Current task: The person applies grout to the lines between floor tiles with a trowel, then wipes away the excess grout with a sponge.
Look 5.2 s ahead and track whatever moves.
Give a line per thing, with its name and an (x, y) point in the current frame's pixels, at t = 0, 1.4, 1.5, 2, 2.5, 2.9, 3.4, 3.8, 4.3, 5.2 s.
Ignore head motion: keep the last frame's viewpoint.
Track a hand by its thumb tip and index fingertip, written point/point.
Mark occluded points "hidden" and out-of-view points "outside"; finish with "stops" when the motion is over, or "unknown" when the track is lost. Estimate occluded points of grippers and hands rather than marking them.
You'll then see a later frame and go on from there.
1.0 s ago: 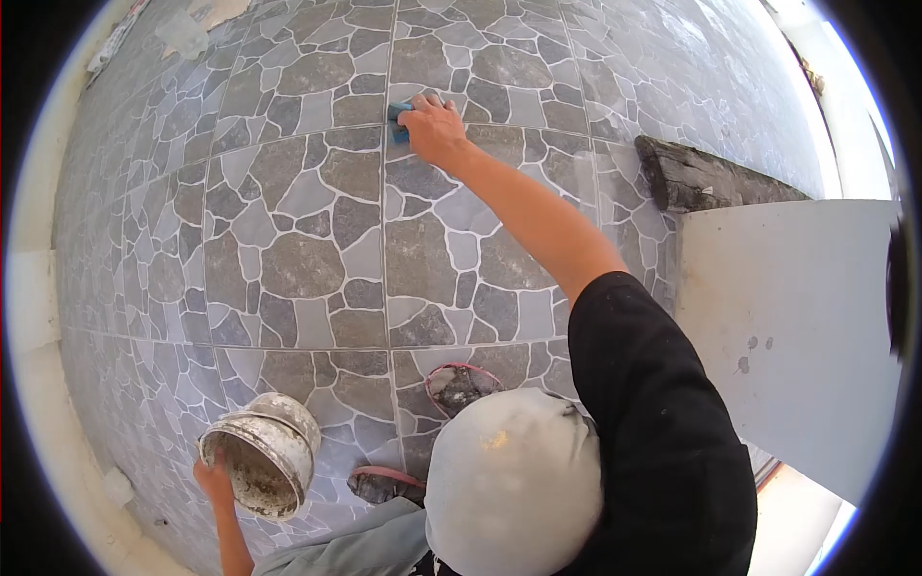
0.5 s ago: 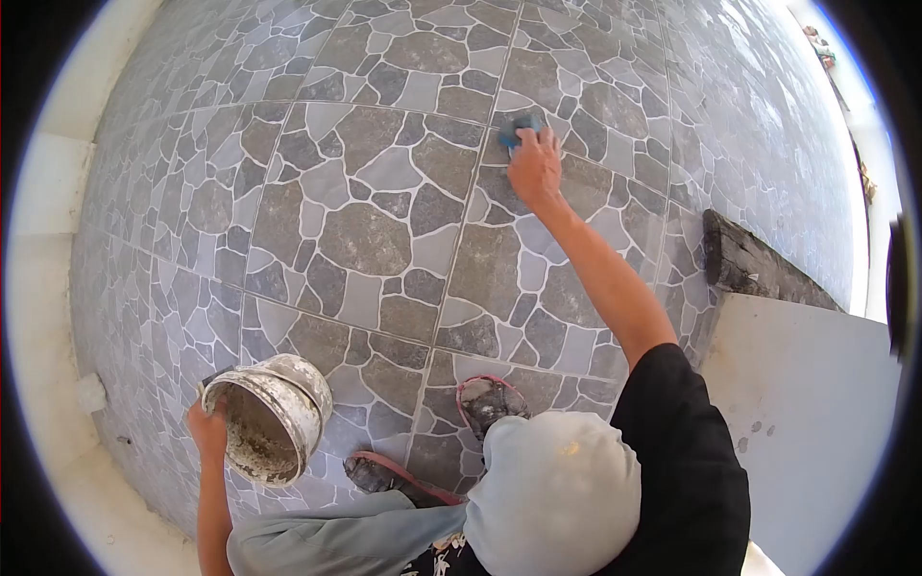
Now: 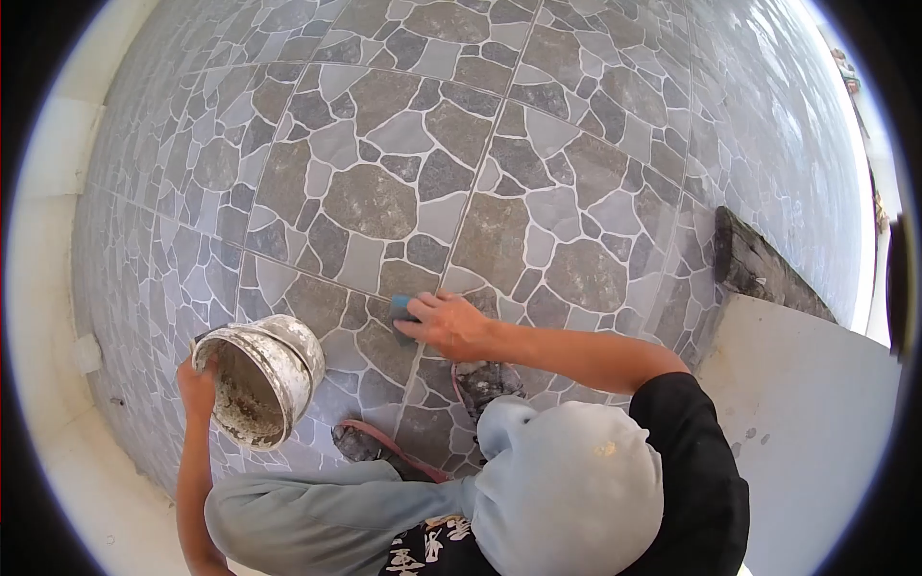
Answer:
white grout-stained bucket: (259, 380) (250, 372) (251, 374) (249, 373) (249, 374) (249, 373) (248, 371) (249, 375) (251, 376) (276, 348)
small blue grout spreader pad: (405, 315) (678, 210) (652, 291) (684, 187) (670, 233) (666, 260) (677, 201) (617, 334) (686, 188) (640, 505)
left hand: (212, 358)/(211, 349) (210, 355)/(206, 348) (210, 357)/(206, 349) (207, 356)/(203, 350) (208, 356)/(202, 352) (207, 357)/(203, 351) (208, 354)/(204, 348) (208, 356)/(206, 351) (210, 355)/(208, 352) (225, 340)/(212, 326)
right hand: (435, 303)/(407, 288) (685, 236)/(683, 217) (661, 307)/(657, 288) (684, 206)/(687, 191) (677, 246)/(674, 229) (669, 280)/(666, 261) (677, 221)/(678, 203) (626, 344)/(618, 327) (695, 206)/(690, 186) (640, 517)/(651, 500)

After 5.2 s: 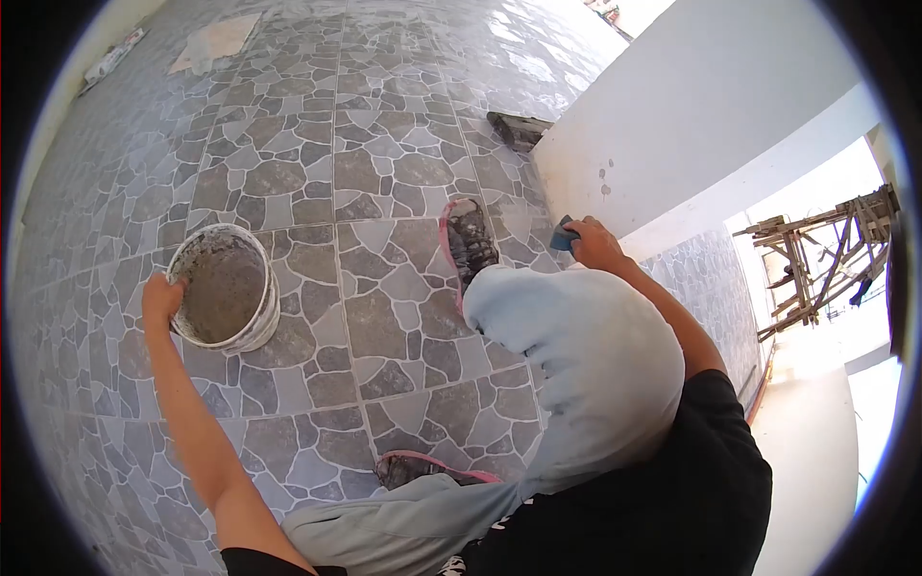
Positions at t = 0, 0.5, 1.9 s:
white grout-stained bucket: (225, 289) (274, 302) (273, 326)
small blue grout spreader pad: (565, 235) (517, 209) (316, 209)
left hand: (181, 281)/(167, 284) (236, 288)/(216, 294) (236, 287)/(225, 296)
right hand: (576, 241)/(566, 224) (531, 212)/(520, 198) (331, 224)/(325, 222)

